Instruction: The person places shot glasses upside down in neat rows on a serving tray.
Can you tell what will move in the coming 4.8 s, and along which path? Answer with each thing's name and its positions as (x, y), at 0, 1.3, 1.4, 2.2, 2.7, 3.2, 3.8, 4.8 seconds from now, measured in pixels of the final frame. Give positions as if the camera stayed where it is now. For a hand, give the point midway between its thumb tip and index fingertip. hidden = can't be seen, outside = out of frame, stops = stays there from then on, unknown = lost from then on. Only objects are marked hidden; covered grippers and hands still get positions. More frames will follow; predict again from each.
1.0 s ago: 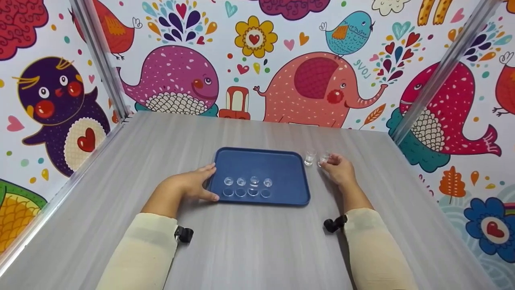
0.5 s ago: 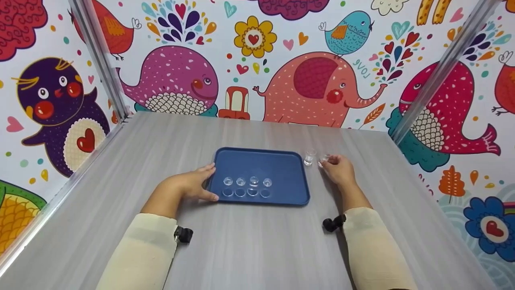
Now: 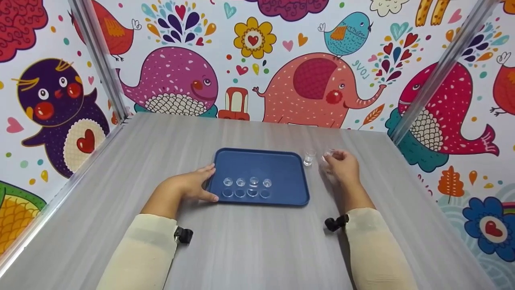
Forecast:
clear shot glass: (327, 158) (290, 157) (288, 158) (283, 161) (285, 168) (281, 179) (280, 189) (280, 189)
right hand: (327, 158) (289, 160) (288, 161) (284, 163) (283, 165) (278, 178) (276, 188) (303, 159)

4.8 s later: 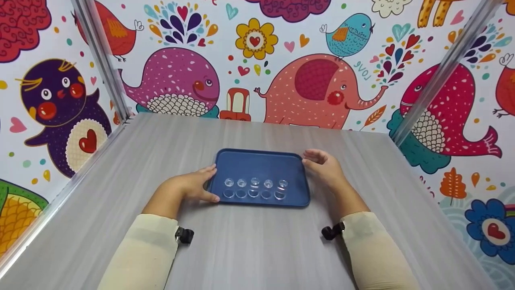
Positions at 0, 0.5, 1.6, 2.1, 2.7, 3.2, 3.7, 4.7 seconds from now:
clear shot glass: (310, 160) (310, 160) (309, 163) (308, 165) (309, 166) (311, 162) (306, 160) (298, 165)
right hand: (304, 160) (317, 158) (309, 169) (310, 170) (309, 171) (311, 167) (305, 163) (302, 164)

